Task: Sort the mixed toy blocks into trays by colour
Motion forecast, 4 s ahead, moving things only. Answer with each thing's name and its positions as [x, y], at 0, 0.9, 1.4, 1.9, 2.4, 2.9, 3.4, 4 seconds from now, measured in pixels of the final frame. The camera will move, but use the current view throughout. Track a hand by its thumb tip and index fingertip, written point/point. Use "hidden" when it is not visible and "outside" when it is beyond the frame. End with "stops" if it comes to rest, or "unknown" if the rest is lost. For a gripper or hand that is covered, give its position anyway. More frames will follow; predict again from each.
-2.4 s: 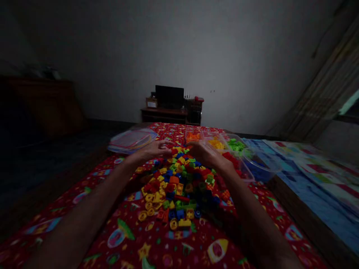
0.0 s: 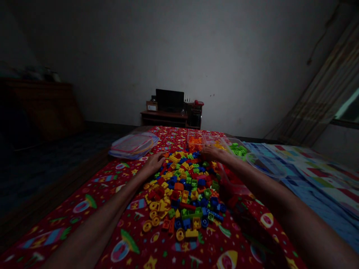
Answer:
small orange block: hidden hidden hidden hidden [193, 153] [197, 140] hidden hidden
left hand: [165, 158]/[167, 153] [165, 159]/[168, 161] [165, 160]/[168, 161] [164, 160]/[167, 163] stops
right hand: [206, 155]/[203, 158] [202, 141]/[203, 137] [195, 148]/[195, 152] [194, 150]/[193, 149] [194, 153]/[196, 151] [198, 141]/[198, 139] [197, 161]/[200, 163] [202, 155]/[205, 157]

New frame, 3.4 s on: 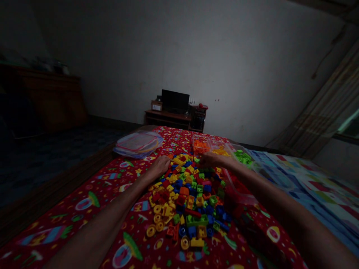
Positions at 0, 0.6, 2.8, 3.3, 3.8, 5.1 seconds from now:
left hand: [169, 161]/[169, 166] [169, 161]/[169, 166] [161, 159]/[166, 159] [173, 157]/[174, 153] [190, 162]/[193, 161] [193, 151]/[191, 155]
right hand: [202, 165]/[204, 167] [208, 160]/[210, 162] [193, 140]/[193, 136] [177, 158]/[177, 158] [199, 167]/[190, 166] [204, 171]/[210, 174]

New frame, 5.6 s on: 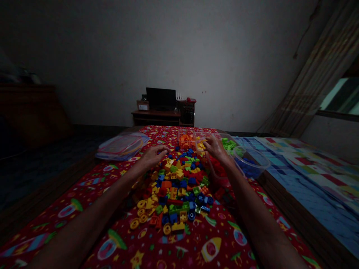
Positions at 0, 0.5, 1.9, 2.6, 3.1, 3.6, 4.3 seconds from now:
small yellow block: hidden hidden hidden hidden [173, 166] [174, 158] [212, 136]
left hand: [169, 152]/[171, 153] [169, 165]/[173, 163] [172, 165]/[175, 164] [177, 177]/[179, 170] [171, 164]/[172, 164] [172, 159]/[169, 165] [176, 158]/[174, 161]
right hand: [203, 141]/[201, 146] [185, 161]/[179, 160] unknown

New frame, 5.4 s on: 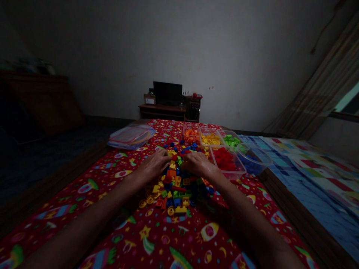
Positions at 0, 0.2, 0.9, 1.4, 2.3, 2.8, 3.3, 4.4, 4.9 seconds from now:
small yellow block: hidden hidden [175, 155] [200, 140] hidden hidden hidden hidden hidden
left hand: [170, 163]/[171, 165] [170, 163]/[170, 165] [177, 156]/[173, 152] [173, 166]/[174, 166] [176, 156]/[175, 151] [161, 167]/[160, 166] [164, 161]/[162, 162] [172, 176]/[174, 173] [178, 172]/[179, 167]
right hand: [184, 165]/[185, 162] [186, 163]/[183, 159] [177, 162]/[171, 154] [200, 143]/[198, 140] [177, 160]/[171, 157] [196, 153]/[198, 154] [210, 137]/[209, 137] [189, 164]/[182, 159] [184, 161]/[180, 158]

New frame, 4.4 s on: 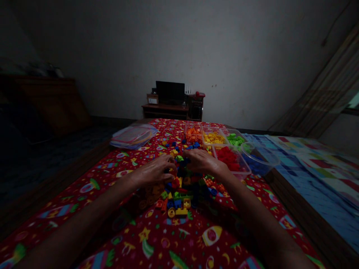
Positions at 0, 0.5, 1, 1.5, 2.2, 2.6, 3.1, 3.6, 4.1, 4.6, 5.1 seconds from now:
blue block: hidden hidden hidden hidden hidden [189, 154] [200, 142] hidden hidden hidden hidden
left hand: [173, 176]/[175, 173] [179, 172]/[180, 166] [176, 171]/[179, 168] [180, 173]/[182, 170] [184, 165]/[182, 163] [185, 160]/[181, 159] [185, 161]/[184, 164] [206, 212]/[214, 205] [198, 174]/[201, 171] [171, 183]/[180, 171] [175, 178]/[182, 167]
right hand: [190, 164]/[183, 158] [185, 161]/[181, 158] [194, 170]/[193, 167] [195, 172]/[193, 172] [197, 160]/[193, 156] [193, 160]/[187, 156] [203, 146]/[201, 145] [245, 136]/[244, 134] [208, 144]/[206, 143] [200, 150]/[199, 150] [192, 162]/[187, 158]

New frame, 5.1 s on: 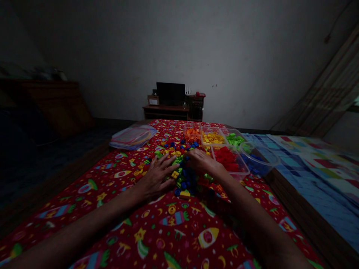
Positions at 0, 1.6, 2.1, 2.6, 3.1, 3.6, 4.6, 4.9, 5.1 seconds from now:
left hand: [173, 179]/[180, 167] [167, 148]/[171, 148] [173, 158]/[179, 157] [169, 158]/[171, 159] [170, 161]/[174, 162] [171, 159]/[174, 161] [178, 166]/[180, 168] [178, 167]/[182, 167] [169, 156]/[171, 156]
right hand: [190, 163]/[185, 158] [212, 136]/[211, 142] [187, 159]/[183, 160] [188, 161]/[184, 159] [180, 165]/[181, 160] [182, 169]/[180, 166] [229, 132]/[230, 129] [207, 149]/[205, 151] [205, 160]/[204, 163]

